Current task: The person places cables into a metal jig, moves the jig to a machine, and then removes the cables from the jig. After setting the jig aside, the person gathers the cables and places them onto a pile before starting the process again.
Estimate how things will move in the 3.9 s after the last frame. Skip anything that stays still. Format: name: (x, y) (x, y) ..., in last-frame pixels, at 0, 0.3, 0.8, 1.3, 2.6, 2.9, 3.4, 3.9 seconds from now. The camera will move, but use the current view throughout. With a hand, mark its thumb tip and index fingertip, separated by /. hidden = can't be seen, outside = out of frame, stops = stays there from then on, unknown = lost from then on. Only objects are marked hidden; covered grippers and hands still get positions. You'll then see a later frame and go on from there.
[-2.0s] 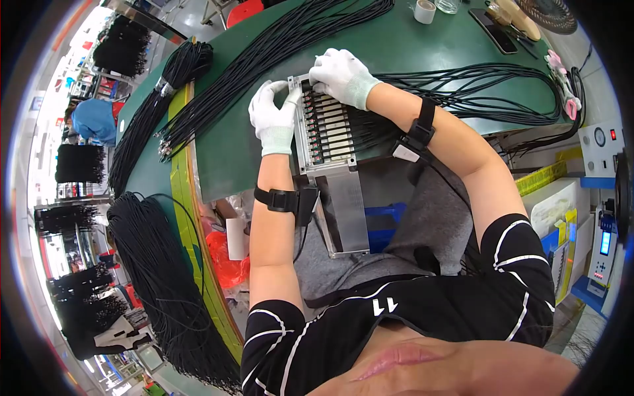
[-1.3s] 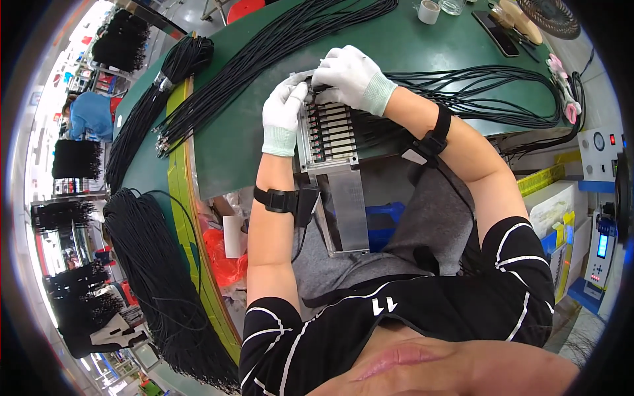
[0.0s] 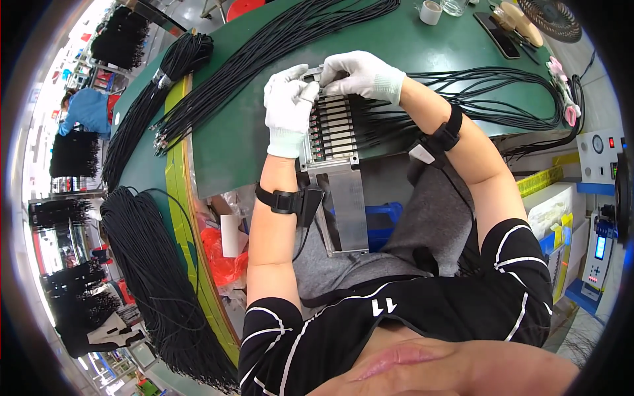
hinged metal cable jig: (330, 122) (330, 122) (330, 122) (330, 122) (330, 122) (325, 120) (320, 107) (322, 116)
left hand: (314, 87)/(310, 88) (311, 88)/(303, 91) (293, 83)/(293, 83) (285, 83)/(283, 83) (286, 98)/(288, 90) (285, 112)/(289, 100) (289, 110)/(291, 97) (290, 109)/(289, 97)
right hand: (324, 91)/(324, 84) (329, 93)/(328, 87) (339, 73)/(336, 66) (342, 65)/(340, 62) (354, 99)/(330, 89) (356, 213)/(327, 218) (340, 87)/(331, 65) (539, 173)/(538, 160)

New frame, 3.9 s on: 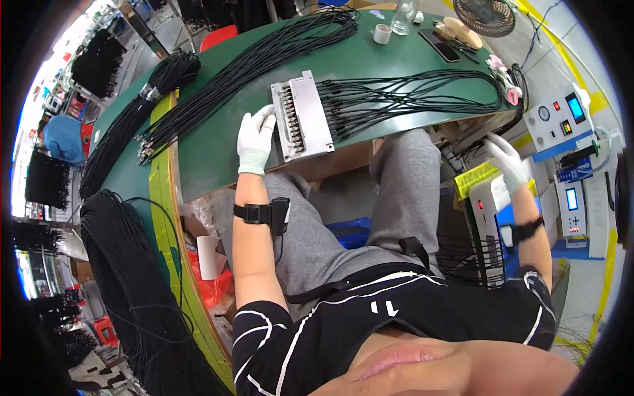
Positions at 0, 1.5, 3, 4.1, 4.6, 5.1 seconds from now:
hinged metal cable jig: (302, 117) (302, 117) (489, 89) (538, 239) (539, 244) (543, 247)
hinged metal cable jig: (488, 236) (514, 186) (331, 130) (287, 107) (291, 105) (293, 104)
bunch of looped black cables: (411, 96) (411, 96) (470, 119) (488, 266) (480, 263) (489, 266)
bunch of looped black cables: (458, 259) (491, 234) (383, 179) (373, 171) (379, 173) (383, 173)
left hand: (272, 117)/(271, 108) (348, 149)/(336, 118) (305, 155)/(304, 129) (270, 112)/(273, 103) stops
right hand: (494, 148)/(492, 140) (546, 198)/(549, 190) (534, 64)/(526, 54) (541, 254)/(544, 255) (537, 253)/(542, 254) (539, 255)/(546, 262)

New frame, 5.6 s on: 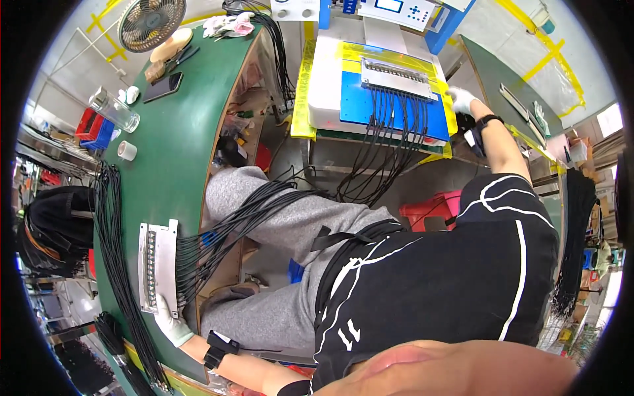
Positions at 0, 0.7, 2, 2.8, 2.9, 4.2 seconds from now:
bunch of looped black cables: (243, 218) (238, 219) (223, 252) (205, 262) (204, 263) (227, 254)
left hand: (156, 301)/(154, 291) (164, 296)/(162, 292) (153, 374)/(138, 362) (196, 301)/(159, 298) (197, 301)/(159, 299) (198, 298)/(164, 295)
right hand: (442, 105)/(437, 93) (416, 67)/(419, 64) (174, 304)/(162, 297) (213, 275)/(205, 279) (209, 276)/(204, 280) (232, 280)/(243, 286)

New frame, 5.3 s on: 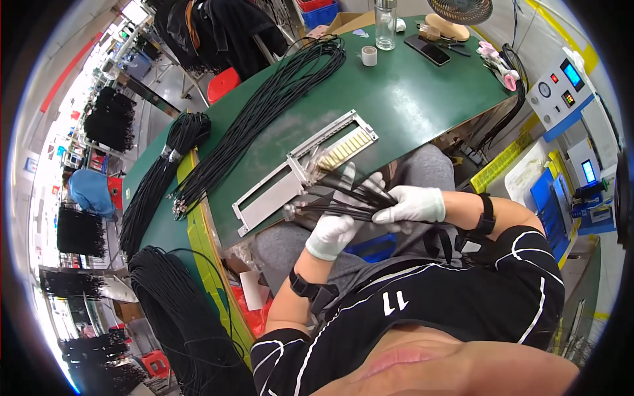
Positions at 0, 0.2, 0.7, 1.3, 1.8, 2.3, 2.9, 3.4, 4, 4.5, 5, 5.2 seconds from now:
hinged metal cable jig: (333, 148) (333, 148) (333, 148) (332, 149) (317, 145) (314, 137) stops
bunch of looped black cables: (369, 204) (368, 213) (286, 137) (256, 122) stops
left hand: (355, 208)/(365, 171) (313, 182)/(339, 173) (167, 200)/(173, 192) (242, 207)/(235, 203) (257, 265)/(247, 261) (193, 355)/(195, 368) (136, 341)/(145, 333) (162, 276)/(140, 287) (147, 281)/(149, 284) (144, 295)/(146, 293) stops
right hand: (376, 219)/(375, 222) (382, 228)/(377, 216) (377, 60)/(369, 55) (346, 171)/(329, 144) (335, 152)/(318, 130) (332, 147)/(317, 127) stops

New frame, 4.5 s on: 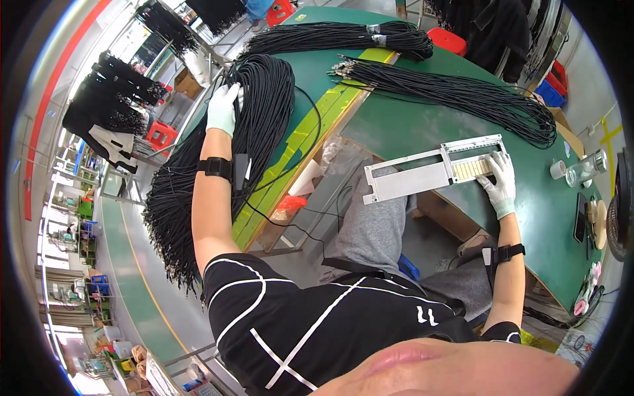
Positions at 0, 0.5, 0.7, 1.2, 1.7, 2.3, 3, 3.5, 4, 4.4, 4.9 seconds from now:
hinged metal cable jig: (474, 159) (474, 159) (474, 159) (474, 159) (474, 159) (474, 159) (474, 159) (474, 159) (474, 159) (474, 159) (462, 144)
bunch of looped black cables: hidden hidden hidden (229, 88) (206, 86) (293, 164) (393, 180) (389, 172) (519, 210) (535, 234) (530, 227)
left hand: (237, 84)/(240, 85) (232, 86)/(235, 86) (231, 85)/(236, 85) (243, 86)/(241, 85) (222, 84)/(226, 88) (362, 196)/(356, 178) (292, 147)/(293, 136) (209, 124)/(215, 112) (445, 138)/(447, 130) (477, 176)/(486, 163) (412, 154)/(415, 133)
right hand: (479, 177)/(489, 155) (480, 177)/(489, 156) (480, 177)/(488, 156) (480, 177)/(488, 156) (491, 168)/(495, 155) (338, 165)/(321, 164) (509, 303)/(484, 272) (558, 202)/(550, 193) (591, 248)/(594, 250) (484, 186)/(498, 165) (488, 177)/(492, 169)

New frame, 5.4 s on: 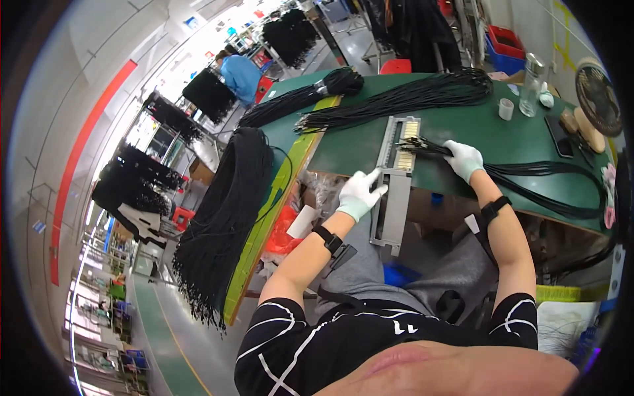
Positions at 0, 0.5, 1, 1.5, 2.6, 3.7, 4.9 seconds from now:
left hand: (384, 187)/(375, 166) (409, 159)/(403, 137) (380, 140)/(389, 132) (391, 155)/(391, 152) (379, 157)/(381, 157) (399, 166)/(397, 163) (381, 154)/(381, 153)
right hand: (445, 156)/(446, 147) (445, 167)/(449, 154) (441, 139)/(445, 131) (429, 157)/(433, 150) (420, 166)/(422, 164) (433, 152)/(437, 146) (422, 163)/(425, 162)

